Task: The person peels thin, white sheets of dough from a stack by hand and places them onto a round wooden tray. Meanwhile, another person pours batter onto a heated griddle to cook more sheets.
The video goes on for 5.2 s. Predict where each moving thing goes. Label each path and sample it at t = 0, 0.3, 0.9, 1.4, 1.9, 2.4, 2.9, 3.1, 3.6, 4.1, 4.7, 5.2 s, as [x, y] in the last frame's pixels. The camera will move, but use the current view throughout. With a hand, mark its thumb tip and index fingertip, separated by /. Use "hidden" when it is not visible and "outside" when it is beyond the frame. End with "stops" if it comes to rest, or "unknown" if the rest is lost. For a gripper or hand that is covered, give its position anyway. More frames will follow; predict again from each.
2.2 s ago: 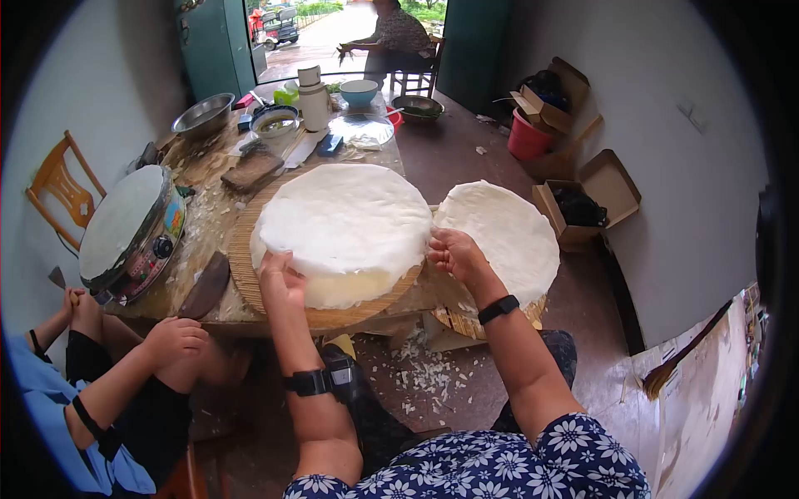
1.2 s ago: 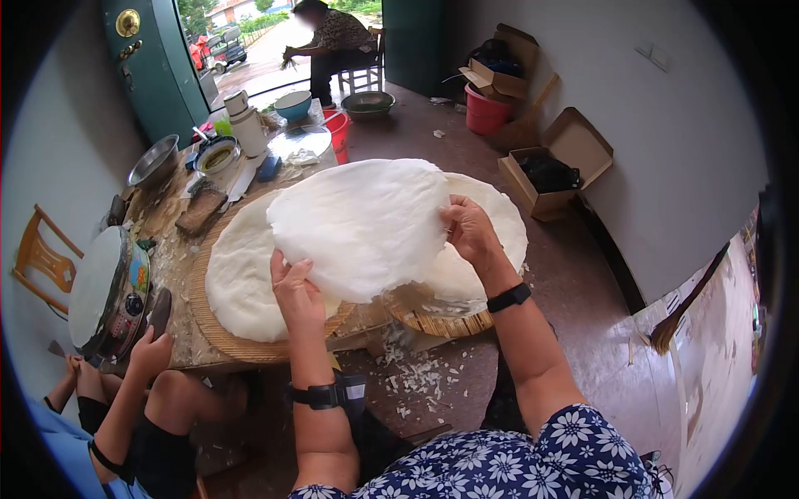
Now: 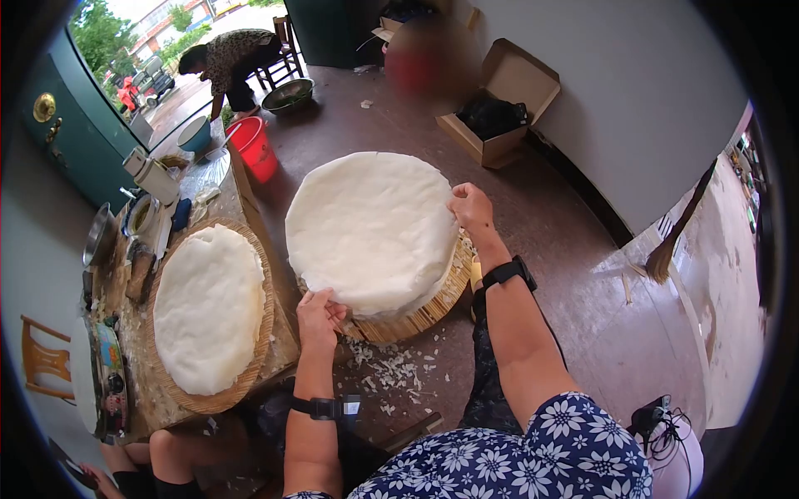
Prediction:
left hand: [328, 288]/[330, 289] [328, 287]/[330, 289] [332, 292]/[306, 280] [369, 308]/[374, 293] [367, 309]/[376, 292] [365, 316]/[372, 300] [338, 334]/[339, 314] [332, 337]/[331, 319] [321, 335]/[320, 322] [233, 329]/[227, 320] [172, 357]/[160, 347] [166, 385]/[158, 381]
right hand: [450, 204]/[455, 195] [452, 200]/[454, 193] [441, 207]/[450, 196] [440, 214]/[450, 196] [438, 216]/[446, 196] [421, 209]/[422, 193] [341, 197]/[336, 182] [326, 192]/[321, 177] [328, 191]/[328, 188] [316, 234]/[313, 224] [368, 288]/[366, 277] [255, 302]/[254, 296]

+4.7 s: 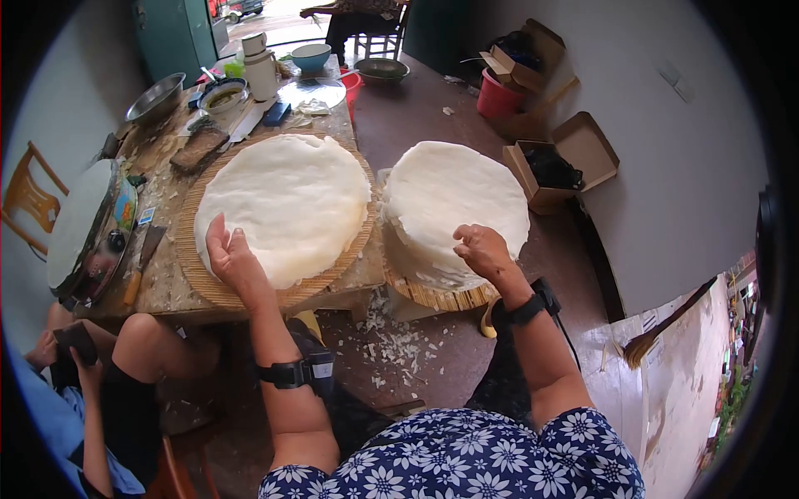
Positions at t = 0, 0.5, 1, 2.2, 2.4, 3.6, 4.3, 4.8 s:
thin round white dough sheet: [285, 210] [285, 210] [279, 211] [299, 205] [338, 186] [448, 211] stops
left hand: [238, 230]/[226, 214] [196, 262]/[183, 256] [183, 265]/[174, 259] [247, 245]/[227, 224] [285, 229]/[262, 202] [423, 230]/[423, 232] [421, 237]/[421, 240] [421, 236]/[419, 237]
right hand: [457, 248]/[457, 240] [375, 212]/[367, 208] [376, 209]/[370, 207] [379, 187]/[380, 175] [430, 180]/[430, 165] [523, 212]/[531, 203] stops

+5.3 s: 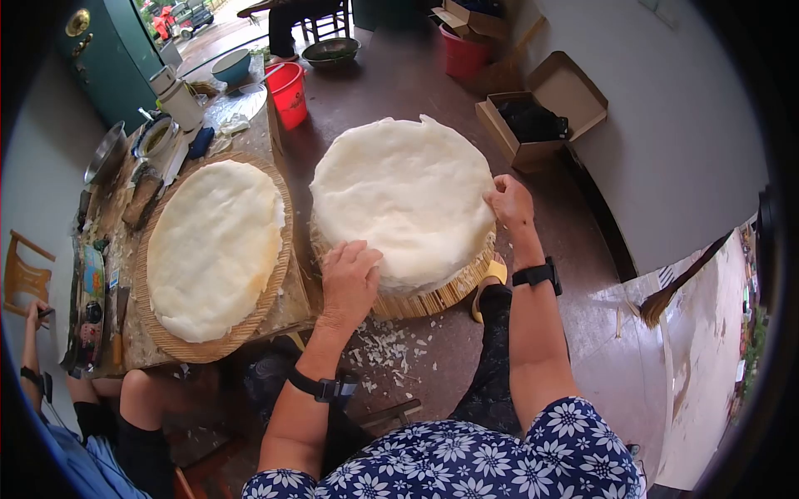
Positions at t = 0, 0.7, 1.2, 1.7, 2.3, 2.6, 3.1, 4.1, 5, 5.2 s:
thin round yellowish dough sheet: [216, 251] [216, 251] [216, 251] [216, 251] [216, 251] [216, 251] [216, 251] [216, 251] [259, 219] [256, 221]
left hand: [370, 268]/[374, 253] [363, 267]/[345, 247] [372, 296]/[371, 269] [362, 314]/[364, 286] [368, 315]/[370, 289] [373, 303]/[370, 267] [375, 300]/[376, 263] [150, 312]/[138, 304] [147, 325]/[145, 318] [147, 325]/[145, 320]
right hand: [488, 195]/[494, 185] [476, 185]/[488, 184] [436, 164]/[433, 157] [357, 157]/[350, 145] [402, 188]/[398, 173] [500, 195]/[497, 176] [504, 214]/[499, 200] [289, 245]/[288, 236] [272, 236]/[275, 228] [277, 232]/[278, 224]

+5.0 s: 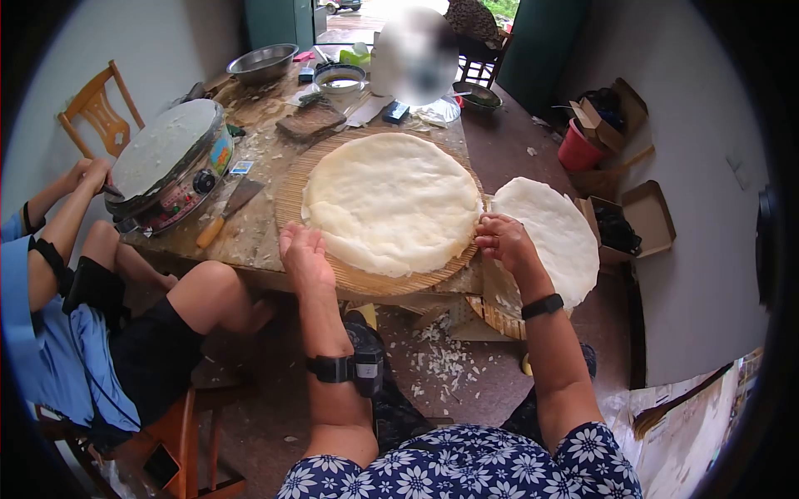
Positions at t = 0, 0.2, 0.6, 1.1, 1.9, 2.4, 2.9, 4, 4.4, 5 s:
thin round yellowish dough sheet: [392, 203] [392, 204] [392, 204] [394, 204] [400, 202] [486, 185] [556, 227] [544, 246] stops
left hand: [304, 227]/[292, 220] [304, 227]/[293, 222] [306, 228]/[295, 221] [305, 229]/[295, 222] [316, 227]/[304, 222] [388, 219]/[378, 211] [511, 236]/[507, 225] [510, 247]/[505, 241] stops
right hand: [486, 220]/[480, 216] [489, 220]/[482, 215] [485, 208]/[479, 203] [482, 192]/[482, 194] [479, 164]/[468, 160] [558, 150]/[547, 138] [614, 232]/[610, 219] [602, 254]/[601, 251] [601, 251]/[596, 252] [593, 253]/[593, 250]

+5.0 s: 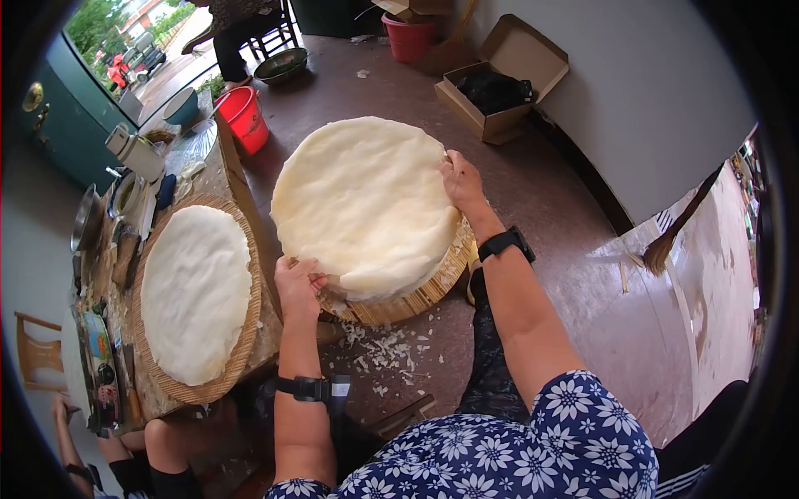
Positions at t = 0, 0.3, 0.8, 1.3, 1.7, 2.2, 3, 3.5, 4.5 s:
thin round yellowish dough sheet: [365, 207] [361, 208] [355, 208] [347, 210] stops
left hand: [314, 258]/[303, 250] [305, 267]/[285, 255] [311, 280]/[301, 259] [326, 316]/[327, 297] [327, 324]/[329, 301] [288, 319]/[295, 296] [162, 338]/[156, 321] [154, 376]/[150, 374] [154, 380]/[148, 376]
right hand: [442, 162]/[445, 154] [434, 161]/[442, 140] [421, 169]/[423, 154] [325, 147]/[324, 131] [317, 161]/[324, 152] [308, 235]/[296, 220] [359, 271]/[354, 256] [240, 286]/[243, 276] [242, 264]/[244, 259]

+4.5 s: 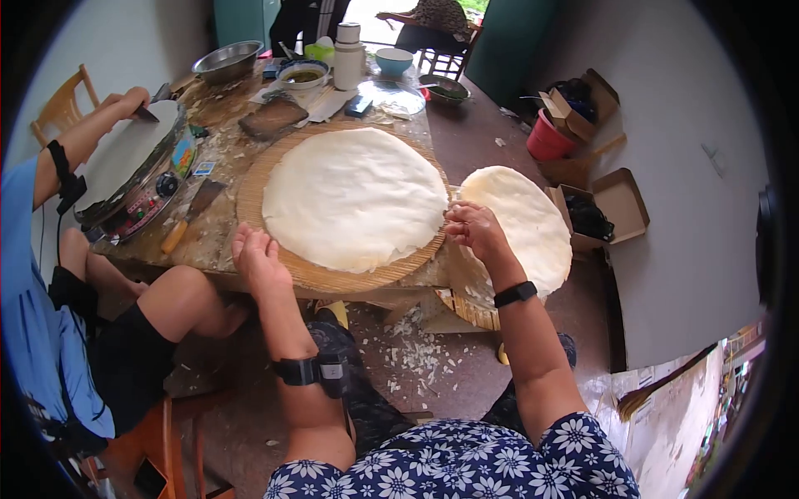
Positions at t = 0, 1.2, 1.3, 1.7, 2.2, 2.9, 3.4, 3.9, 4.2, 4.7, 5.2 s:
thin round white dough sheet: [355, 198] [358, 199] [357, 199] [360, 190] [371, 190] [524, 220] [509, 234] stops
left hand: [259, 229]/[246, 221] [258, 234]/[244, 229] [256, 234]/[245, 230] [308, 221]/[294, 209] [336, 218]/[314, 201] [494, 232]/[488, 207] [481, 238]/[477, 230] [480, 241]/[474, 235] [480, 245]/[474, 238] [475, 247]/[457, 235] [476, 248]/[461, 231]
right hand: [457, 207]/[451, 206] [456, 191]/[453, 191] [453, 192]/[450, 192] [439, 187]/[441, 181] [458, 176]/[461, 171] [576, 257]/[579, 244] [566, 269]/[564, 266] [577, 266]/[574, 265] [571, 262]/[569, 260] stops

